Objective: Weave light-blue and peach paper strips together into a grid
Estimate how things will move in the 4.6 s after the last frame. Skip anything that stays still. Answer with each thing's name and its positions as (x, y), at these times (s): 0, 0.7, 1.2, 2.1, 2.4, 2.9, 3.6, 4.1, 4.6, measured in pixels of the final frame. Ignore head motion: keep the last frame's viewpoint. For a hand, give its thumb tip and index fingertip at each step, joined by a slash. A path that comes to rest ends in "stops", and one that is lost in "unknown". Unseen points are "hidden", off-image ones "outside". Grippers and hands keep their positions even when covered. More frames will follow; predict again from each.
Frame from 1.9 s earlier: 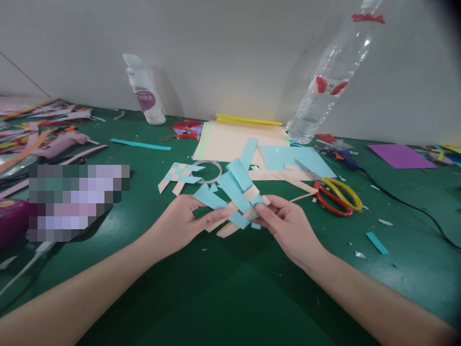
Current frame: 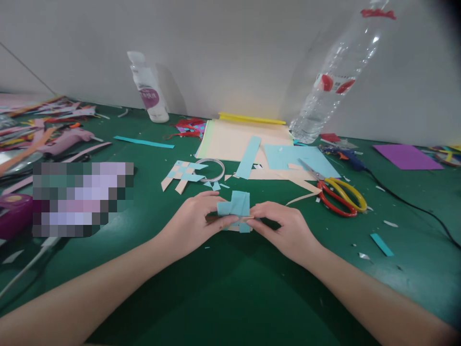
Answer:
woven light-blue and peach paper strips: (237, 210) (237, 208) (245, 194) (248, 197) stops
left hand: (238, 217)/(234, 223) (235, 215)/(234, 216) (234, 207)/(235, 191) (237, 210)/(240, 212) (236, 207)/(240, 207) (232, 204)/(234, 210) (232, 206)/(232, 210) (231, 208)/(231, 212) (232, 205)/(231, 208)
right hand: (250, 222)/(245, 223) (247, 225)/(243, 227) (254, 214)/(254, 219) (250, 218)/(252, 225) (250, 217)/(251, 223) (252, 216)/(250, 214) (253, 215)/(251, 222) (260, 205)/(257, 204) (263, 203)/(265, 211)

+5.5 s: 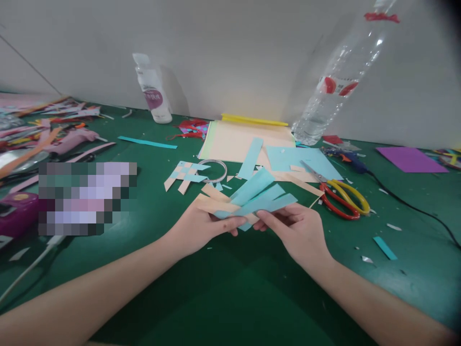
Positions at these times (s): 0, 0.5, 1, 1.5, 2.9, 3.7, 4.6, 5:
left hand: (245, 219)/(239, 232) (243, 217)/(233, 229) (245, 222)/(242, 221) (248, 227)/(249, 222) (247, 224)/(248, 222) (250, 229)/(251, 225) (251, 233)/(255, 231) (248, 228)/(252, 228)
right hand: (257, 214)/(259, 223) (260, 213)/(257, 222) (256, 219)/(255, 219) (251, 225)/(248, 223) (257, 219)/(255, 220) (258, 217)/(256, 217) stops

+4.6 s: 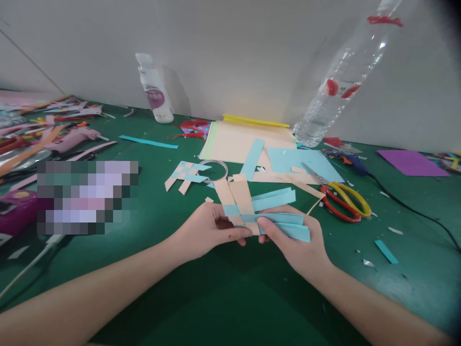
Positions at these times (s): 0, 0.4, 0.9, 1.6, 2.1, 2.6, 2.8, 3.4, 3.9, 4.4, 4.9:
woven light-blue and peach paper strips: (253, 209) (252, 209) (250, 208) (267, 197) (269, 197) (270, 196) (270, 196) (269, 197) (256, 209) (253, 211) (243, 206)
left hand: (252, 235)/(256, 233) (250, 230)/(254, 229) (247, 227)/(251, 228) (243, 216)/(241, 193) (243, 221)/(243, 194) (244, 224)/(244, 193) (244, 223)/(244, 197) (243, 224)/(241, 203) (251, 227)/(254, 221) (244, 224)/(246, 222) (233, 215)/(238, 212)
right hand: (261, 222)/(257, 221) (261, 220)/(258, 218) (256, 227)/(254, 218) (268, 204)/(262, 216) (270, 205)/(264, 211) (272, 205)/(264, 207) (271, 206)/(264, 209) (269, 209)/(262, 220) (261, 225)/(255, 220) (265, 219)/(267, 200) (265, 214)/(260, 211)

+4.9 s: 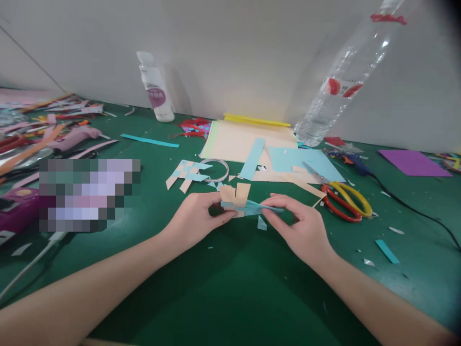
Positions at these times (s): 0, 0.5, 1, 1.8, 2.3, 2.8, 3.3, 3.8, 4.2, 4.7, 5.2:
woven light-blue and peach paper strips: (245, 204) (246, 211) (248, 210) (249, 205) (250, 203) (251, 205) (251, 205) (247, 196) (253, 200) (262, 205) (262, 210)
left hand: (234, 213)/(239, 210) (240, 219)/(243, 209) (239, 211)/(240, 213) (239, 211)/(240, 212) (237, 209)/(239, 213) (239, 214)/(246, 208) (239, 215)/(246, 212) (241, 209)/(243, 204) (246, 215)/(251, 201) (237, 201)/(234, 176) (242, 213)/(244, 211)
right hand: (267, 212)/(262, 209) (261, 214)/(259, 214) (257, 220)/(258, 213) (264, 213)/(261, 205) (265, 210)/(259, 208) (261, 212)/(259, 200) (261, 212)/(261, 202) (265, 207)/(268, 187) (267, 207)/(272, 219) (273, 208)/(275, 214) (270, 212)/(276, 223)

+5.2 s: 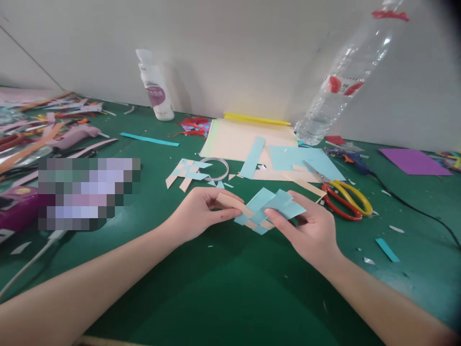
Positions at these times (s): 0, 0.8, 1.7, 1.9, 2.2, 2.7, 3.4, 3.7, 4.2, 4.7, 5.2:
woven light-blue and peach paper strips: (262, 209) (248, 207) (250, 208) (251, 211) (260, 199) (252, 194) (249, 209) (250, 207) (248, 202) (243, 209) (241, 208)
left hand: (241, 212)/(243, 209) (239, 212)/(240, 206) (238, 216)/(239, 215) (241, 220)/(241, 220) (244, 214)/(234, 171) (242, 214)/(241, 212) (238, 216)/(241, 210) (239, 211)/(236, 215) (237, 210)/(234, 211) (246, 219)/(244, 214) (242, 211)/(241, 211)
right hand: (270, 210)/(276, 221) (259, 217)/(254, 219) (253, 222)/(252, 214) (254, 220)/(255, 217) (265, 206)/(263, 202) (265, 209)/(266, 198) (262, 213)/(258, 213) (261, 214)/(259, 209) (265, 208)/(262, 200) (258, 218)/(257, 208) (261, 215)/(260, 207)

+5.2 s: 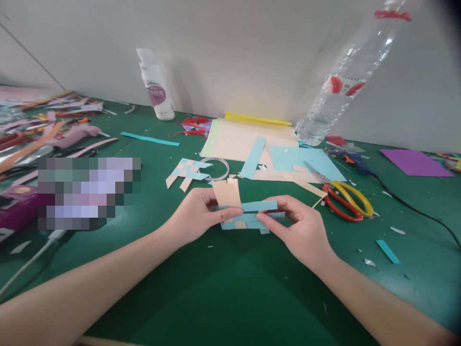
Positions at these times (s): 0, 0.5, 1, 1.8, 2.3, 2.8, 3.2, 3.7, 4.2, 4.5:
woven light-blue and peach paper strips: (241, 209) (241, 205) (246, 195) (243, 202) (241, 201) (244, 197) (244, 198) (247, 194) (258, 195) (260, 194)
left hand: (242, 211)/(241, 211) (241, 206)/(240, 202) (248, 219)/(248, 217) (249, 227)/(250, 224) (249, 221)/(249, 217) (247, 217)/(248, 217) (243, 209)/(245, 210) (244, 214)/(244, 214) (247, 222)/(252, 212) (245, 214)/(249, 216)
right hand: (262, 215)/(261, 208) (261, 212)/(260, 212) (266, 210)/(266, 207) (255, 224)/(254, 226) (259, 221)/(260, 230) (262, 218)/(263, 229) (263, 216)/(264, 227) (266, 213)/(268, 221) (255, 221)/(254, 225) (258, 217)/(257, 222)

